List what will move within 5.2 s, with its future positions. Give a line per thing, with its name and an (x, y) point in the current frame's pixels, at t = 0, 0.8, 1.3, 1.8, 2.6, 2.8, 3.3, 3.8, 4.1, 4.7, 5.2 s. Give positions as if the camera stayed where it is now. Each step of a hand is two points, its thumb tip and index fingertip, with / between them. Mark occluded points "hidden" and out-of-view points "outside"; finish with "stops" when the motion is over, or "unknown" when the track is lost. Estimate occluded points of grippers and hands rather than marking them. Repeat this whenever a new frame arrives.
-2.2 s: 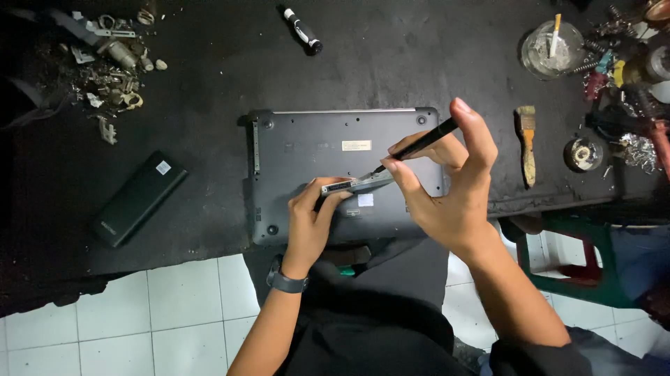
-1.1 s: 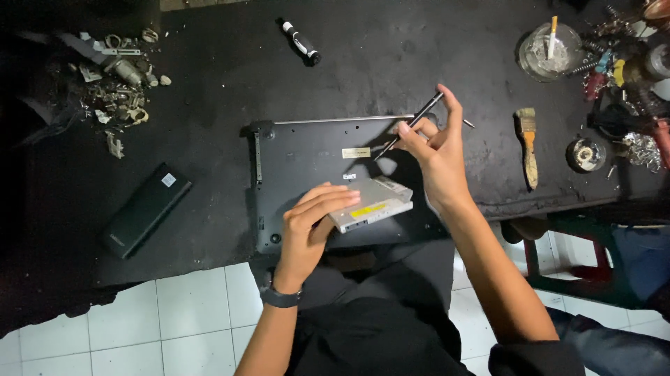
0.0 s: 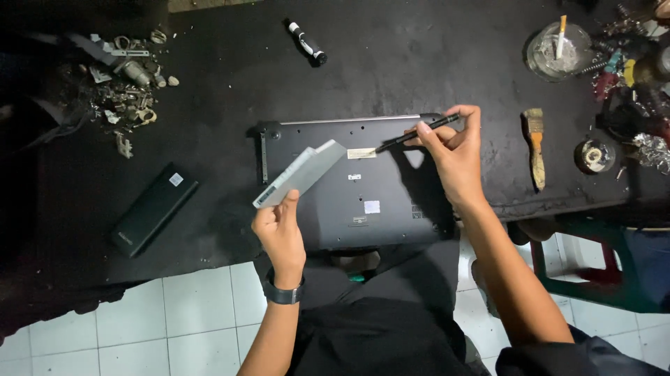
black precision screwdriver: (421, 132) (413, 153) (404, 151) (403, 151) (373, 177) (435, 126) (408, 136) (388, 140) (410, 124) (428, 88) (407, 96)
small metal bracket: (355, 178) (355, 178) (355, 178) (355, 178) (362, 174) (408, 122) (410, 97) stops
left hand: (293, 187)/(296, 193) (299, 184)/(291, 177) (298, 185)/(291, 180) (301, 186)/(294, 179) (297, 189)/(293, 186) (295, 186)/(287, 173) (290, 187)/(269, 170) (289, 187)/(273, 169) (291, 191)/(278, 170) (291, 187)/(274, 167) (290, 188)/(271, 168)
right hand: (418, 123)/(444, 111) (419, 160)/(416, 144) (438, 179)/(381, 150) (426, 168)/(393, 134) (375, 179)/(371, 170) (418, 132)/(418, 120) (392, 141)/(389, 131) (385, 147)/(385, 136) (399, 130)/(402, 122) (420, 101)/(427, 87) (417, 98)/(412, 84)

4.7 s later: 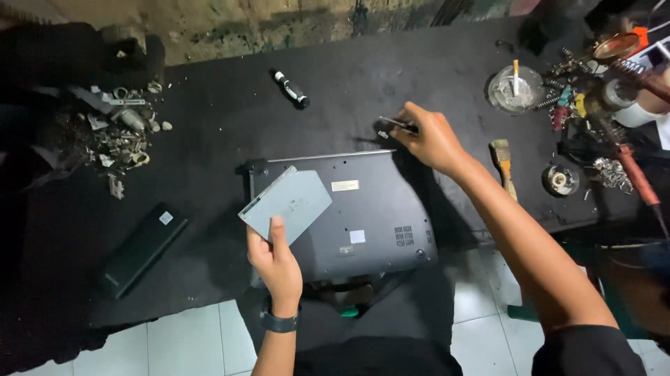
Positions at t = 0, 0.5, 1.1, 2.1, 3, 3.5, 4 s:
black precision screwdriver: (400, 124) (382, 132) (445, 168) (412, 177) (383, 169) (373, 177) (372, 177)
slim optical disc drive: (287, 206) (286, 207) (290, 208) (336, 225) (333, 216) stops
silver metal drive cover: (288, 207) (288, 208) (292, 209) (336, 225) (333, 216) stops
left hand: (275, 219)/(259, 201) (274, 220)/(256, 202) (285, 218)/(266, 207) (327, 219)/(289, 186) (327, 212)/(297, 180) stops
right hand: (394, 136)/(399, 123) (391, 133)/(386, 121) (448, 163)/(441, 149) (395, 185)/(441, 148) (366, 176)/(402, 145) (357, 185)/(389, 154) (361, 184)/(384, 156)

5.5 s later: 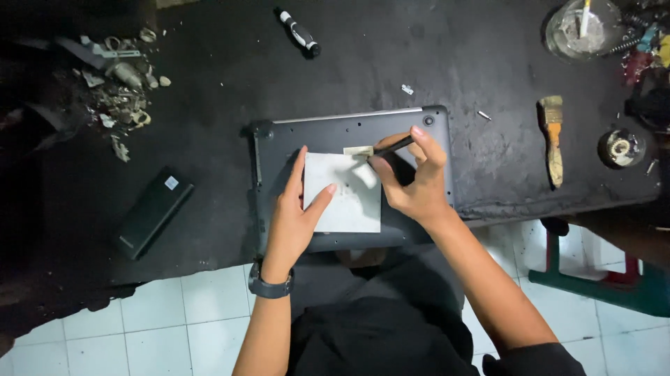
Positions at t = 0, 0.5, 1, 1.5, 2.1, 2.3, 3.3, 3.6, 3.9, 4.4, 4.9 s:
black precision screwdriver: (395, 146) (398, 147) (394, 146) (400, 143) (402, 138) (402, 139) (429, 132) (436, 130) (442, 130) (483, 135) (475, 131)
slim optical disc drive: (342, 193) (340, 194) (341, 193) (342, 195) (342, 192) (341, 193) (359, 198) stops
silver metal drive cover: (342, 193) (340, 194) (341, 193) (342, 195) (342, 192) (341, 193) (359, 198) stops
left hand: (335, 187)/(303, 148) (335, 190)/(302, 148) (333, 190)/(302, 151) (331, 190)/(301, 151) (337, 189)/(304, 147) (334, 189)/(302, 149) (361, 215)/(325, 165) (368, 161)/(366, 143) (391, 158)/(390, 151) (401, 96)/(399, 94) (395, 85)/(401, 81)
right hand: (375, 155)/(414, 124) (378, 151)/(419, 124) (374, 152)/(416, 124) (378, 149)/(423, 120) (384, 148)/(429, 114) (383, 146)/(431, 112) (407, 139)/(477, 103) (414, 136)/(487, 102) (416, 136)/(493, 104) (458, 132)/(549, 130) (450, 131)/(532, 119)

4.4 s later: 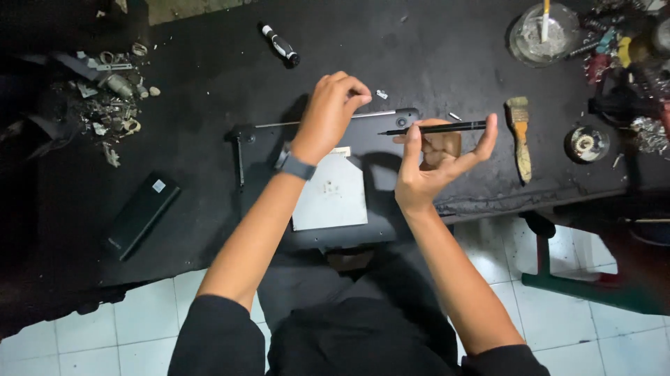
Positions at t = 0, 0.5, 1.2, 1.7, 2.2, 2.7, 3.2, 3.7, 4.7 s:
black precision screwdriver: (440, 128) (430, 124) (422, 122) (395, 150) (379, 192) (356, 206) (354, 210) (364, 206) (364, 201)
slim optical disc drive: (329, 191) (329, 191) (321, 181) (315, 171) stops
silver metal drive cover: (329, 191) (329, 191) (321, 181) (315, 171) stops
left hand: (370, 97)/(368, 95) (366, 88)/(371, 84) (330, 188)/(313, 153) (329, 185)/(324, 156) (338, 188)/(325, 156) stops
right hand: (419, 127)/(496, 121) (410, 125)/(477, 110) (404, 121)/(474, 106) (375, 155)/(431, 125) (360, 196)/(400, 171) (346, 212)/(360, 197) (349, 216)/(355, 208) (355, 209)/(373, 200) (352, 206)/(375, 190)

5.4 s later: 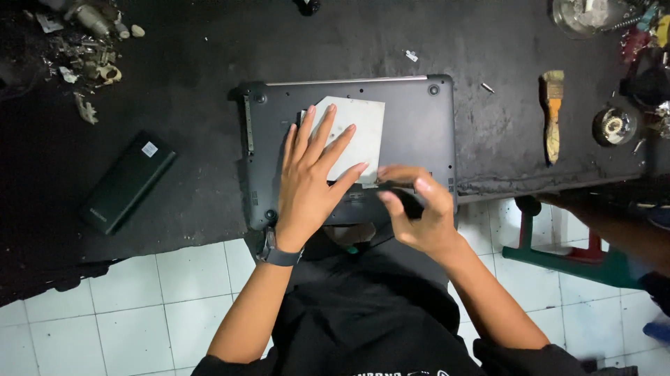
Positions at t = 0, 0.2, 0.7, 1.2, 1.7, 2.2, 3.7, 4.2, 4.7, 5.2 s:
black precision screwdriver: (400, 184) (398, 187) (400, 184) (402, 185) (405, 188) (444, 153) (463, 148) (462, 150) (459, 151) (459, 145)
slim optical disc drive: (342, 140) (343, 139) (342, 140) (343, 140) (343, 140) (346, 141) (366, 142) (366, 142) (366, 142) (352, 144)
silver metal drive cover: (342, 140) (343, 139) (342, 140) (343, 140) (343, 140) (346, 141) (366, 142) (366, 142) (366, 142) (352, 144)
left hand: (367, 165)/(356, 128) (367, 164)/(356, 128) (366, 164)/(355, 128) (367, 165)/(356, 128) (368, 166)/(356, 130) (362, 162)/(356, 133) (423, 63)/(424, 65) (409, 49)/(427, 29) (397, 71)/(404, 55) (347, 167)/(322, 109)
right hand: (381, 190)/(416, 174) (384, 190)/(414, 178) (387, 188)/(421, 176) (388, 188)/(433, 176) (384, 190)/(436, 179) (419, 160)/(501, 130) (432, 159)/(509, 129) (431, 161)/(505, 129) (430, 161)/(505, 130) (448, 159)/(474, 128)

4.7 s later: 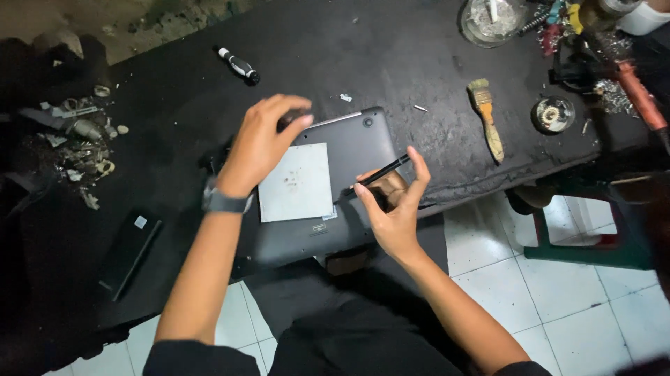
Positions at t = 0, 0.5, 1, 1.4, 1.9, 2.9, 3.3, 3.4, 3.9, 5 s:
black precision screwdriver: (381, 173) (382, 167) (381, 166) (364, 196) (367, 205) (361, 217) (374, 215) (384, 219) hidden hidden
slim optical disc drive: (294, 183) (288, 186) (313, 204) (316, 238) (326, 243) (341, 274) (342, 275) (335, 266) (329, 264) (321, 238)
silver metal drive cover: (294, 183) (288, 186) (313, 204) (316, 238) (326, 243) (343, 274) (347, 275) (350, 281) (349, 303) (455, 163)
left hand: (309, 120)/(313, 106) (289, 206)/(260, 162) (293, 206)/(273, 169) (274, 234)/(272, 206) (306, 252)/(303, 254) (310, 257)/(356, 244) (316, 257)/(362, 248) (309, 253)/(352, 259) (283, 249)/(357, 233) (325, 260)/(303, 225)
right hand: (360, 186)/(413, 147) (378, 181)/(390, 151) (383, 174)/(361, 159) (356, 223)/(343, 224) (360, 241)/(352, 234) (328, 267)/(333, 227) (334, 266)/(344, 233) (340, 276)/(353, 240) (370, 295)/(381, 281) (504, 162)/(488, 153)

